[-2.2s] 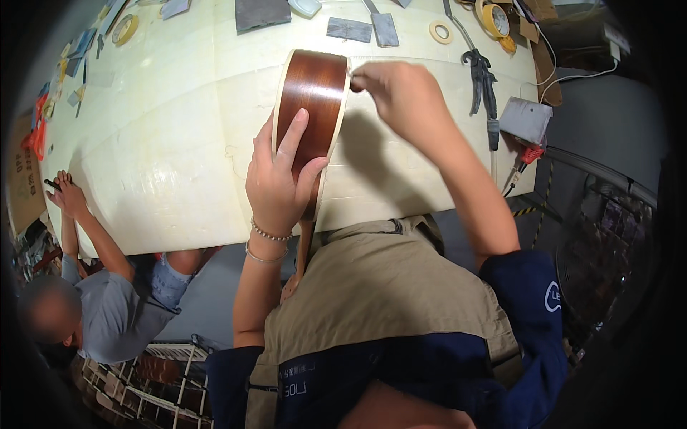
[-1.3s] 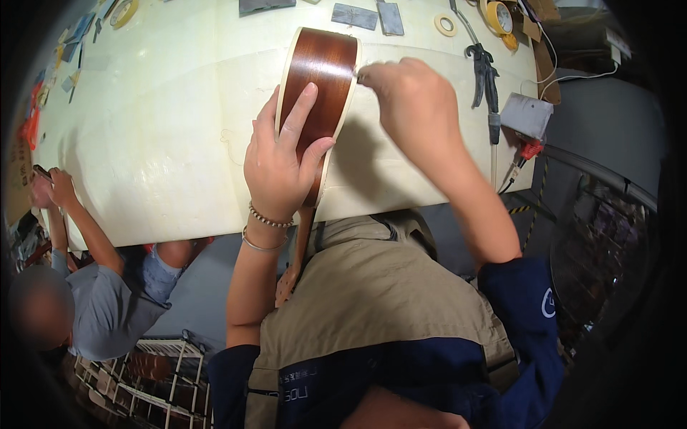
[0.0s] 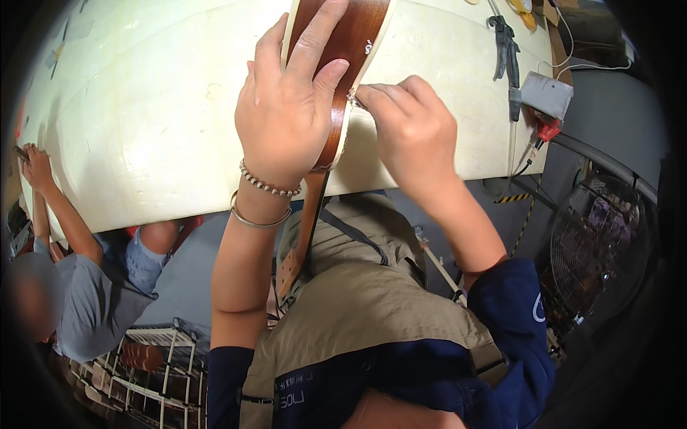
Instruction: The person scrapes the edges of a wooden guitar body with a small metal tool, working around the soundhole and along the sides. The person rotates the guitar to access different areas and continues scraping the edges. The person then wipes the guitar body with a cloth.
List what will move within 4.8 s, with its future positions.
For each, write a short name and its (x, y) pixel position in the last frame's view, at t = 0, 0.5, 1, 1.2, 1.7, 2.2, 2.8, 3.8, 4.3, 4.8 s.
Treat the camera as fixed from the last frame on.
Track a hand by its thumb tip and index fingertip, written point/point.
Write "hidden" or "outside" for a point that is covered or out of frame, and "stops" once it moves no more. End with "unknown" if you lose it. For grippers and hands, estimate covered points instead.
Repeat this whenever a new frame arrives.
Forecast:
small wooden guitar: (337, 94) (339, 99) (338, 108) stops
small metal scraper: (357, 101) (371, 75) (358, 100) (359, 86) (354, 129) (359, 110) (353, 137) (361, 108) (355, 130) (361, 116)
right hand: (374, 105)/(365, 92) (380, 85)/(374, 72) (379, 113)/(363, 101) (378, 108)/(364, 97) (375, 133)/(354, 127) (379, 114)/(362, 105) (372, 146)/(354, 138) (372, 119)/(359, 111) (371, 136)/(358, 129) (373, 123)/(360, 116)

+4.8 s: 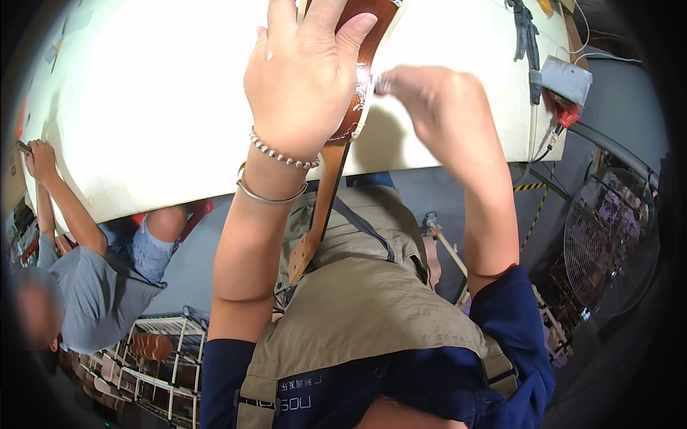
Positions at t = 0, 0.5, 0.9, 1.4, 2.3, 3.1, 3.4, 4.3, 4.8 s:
small wooden guitar: (362, 73) (364, 73) (363, 75) (339, 79) outside (367, 79) (365, 76) (351, 49) (350, 49)
small metal scraper: (382, 86) (386, 69) (375, 120) (422, 153) (474, 41) outside (440, 81) outside outside
left hand: (361, 18)/outside (361, 17)/outside (363, 18)/outside (277, 76)/(258, 25) outside (547, 202)/(559, 211) (549, 203)/(561, 209) (413, 99)/outside (404, 96)/outside
right hand: (396, 93)/(381, 86) (400, 83)/(385, 76) (397, 125)/(379, 112) (412, 146)/(404, 147) (454, 33)/(452, 48) outside/(380, 0) (457, 56)/(437, 43) outside outside

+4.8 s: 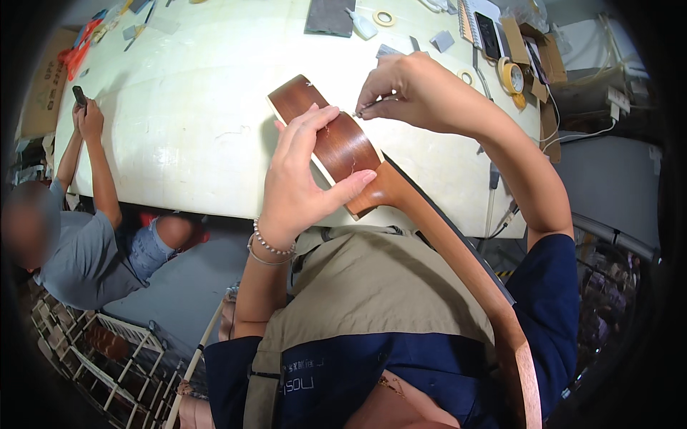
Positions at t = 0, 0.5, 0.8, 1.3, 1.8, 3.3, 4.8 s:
small metal scraper: (364, 109) (374, 122) (391, 162) (378, 128) (388, 159) (376, 125) hidden
right hand: (372, 116)/(365, 109) (387, 125)/(376, 120) (401, 156)/(393, 149) (379, 129)/(372, 122) (398, 150)/(390, 146) (387, 132)/(378, 126) (487, 69)/(472, 71)

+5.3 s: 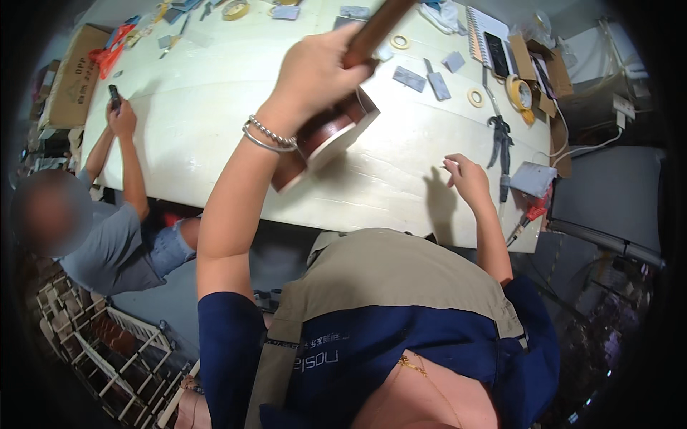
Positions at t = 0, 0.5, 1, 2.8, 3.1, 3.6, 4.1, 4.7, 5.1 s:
small wooden guitar: (327, 123) (279, 134) (310, 155) stops
small metal scraper: (447, 166) (397, 173) (346, 155) (340, 130) (341, 125) (340, 135) (343, 129) (342, 139) (344, 169)
left hand: (363, 73)/(370, 49) (214, 181)/(218, 172) (309, 234)/(291, 226) (334, 224)/(308, 227) (333, 223)/(307, 226) (333, 223)/(306, 225) (333, 221)/(306, 222) stops
right hand: (442, 159)/(443, 160) (382, 170)/(388, 174) (345, 163)/(340, 164) (363, 136)/(348, 133) (358, 129)/(349, 126) (362, 144)/(358, 141) (360, 133)/(352, 134) (359, 139)/(346, 138) (363, 174)/(359, 171)

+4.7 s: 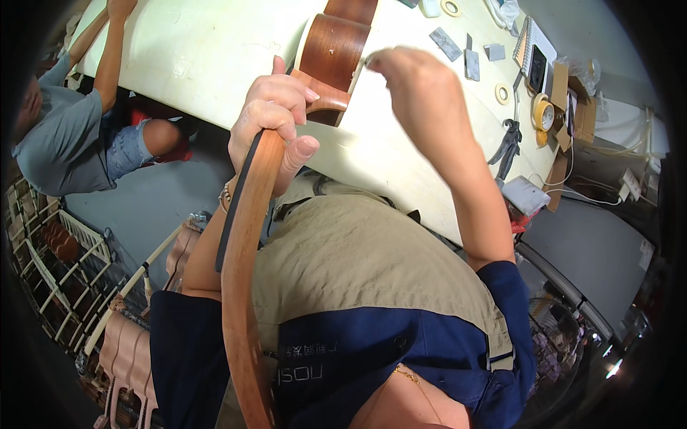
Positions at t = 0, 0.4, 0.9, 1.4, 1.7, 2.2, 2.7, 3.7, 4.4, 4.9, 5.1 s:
small wooden guitar: (333, 50) (333, 51) (331, 50) (335, 43) (268, 149) (310, 208) (334, 206) (339, 205) (339, 204) (332, 191) (324, 171)
small metal scraper: (369, 62) (355, 97) (356, 94) (414, 147) (397, 167) (361, 207) (353, 196) (352, 208) (345, 221) (338, 234) (385, 186)
left hand: (324, 143)/(289, 134) (326, 141)/(291, 132) (323, 137)/(287, 132) (302, 81)/(286, 70) (197, 83)/(215, 86) (325, 133)/(325, 138) (355, 140)/(350, 146) (360, 143)/(354, 146) (360, 143)/(357, 142) (369, 109)/(356, 120) (375, 79)/(358, 98)
right hand: (388, 70)/(374, 63) (375, 111)/(373, 105) (374, 110)/(368, 99) (403, 142)/(402, 148) (381, 176)/(380, 182) (360, 211)/(353, 206) (353, 200)/(355, 201) (352, 210)/(354, 211) (355, 220)/(354, 216) (351, 234)/(356, 234) (378, 191)/(373, 192)

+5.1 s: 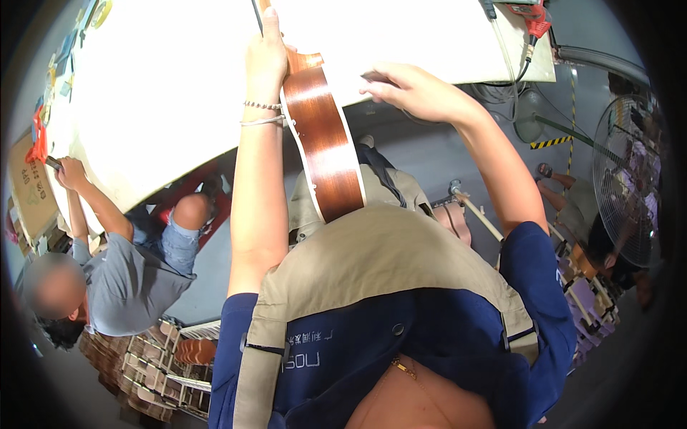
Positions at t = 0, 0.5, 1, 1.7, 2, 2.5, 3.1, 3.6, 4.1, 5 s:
small wooden guitar: (315, 116) (309, 102) (303, 92) (326, 106) (326, 105) (326, 104) (326, 102) (325, 102) (327, 102) (331, 96)
small metal scraper: (367, 77) (336, 88) (369, 178) (336, 50) (340, 65) (347, 87) (353, 102) (350, 90) (347, 79) (362, 114)
left hand: (265, 11)/(281, 38) (260, 3)/(272, 28) outside/(275, 20) (279, 6)/(287, 38) (277, 7)/(284, 38) (273, 8)/(282, 34) (270, 6)/(277, 30) (271, 6)/(277, 31) (272, 6)/(278, 32) (274, 1)/(279, 25)
right hand: (363, 86)/(364, 92) (361, 89)/(345, 84) (384, 185)/(379, 177) (338, 54)/(342, 56) (341, 65)/(346, 67) (366, 88)/(354, 83) (374, 107)/(361, 103) (375, 95)/(360, 89) (364, 87)/(353, 80) (369, 113)/(369, 115)

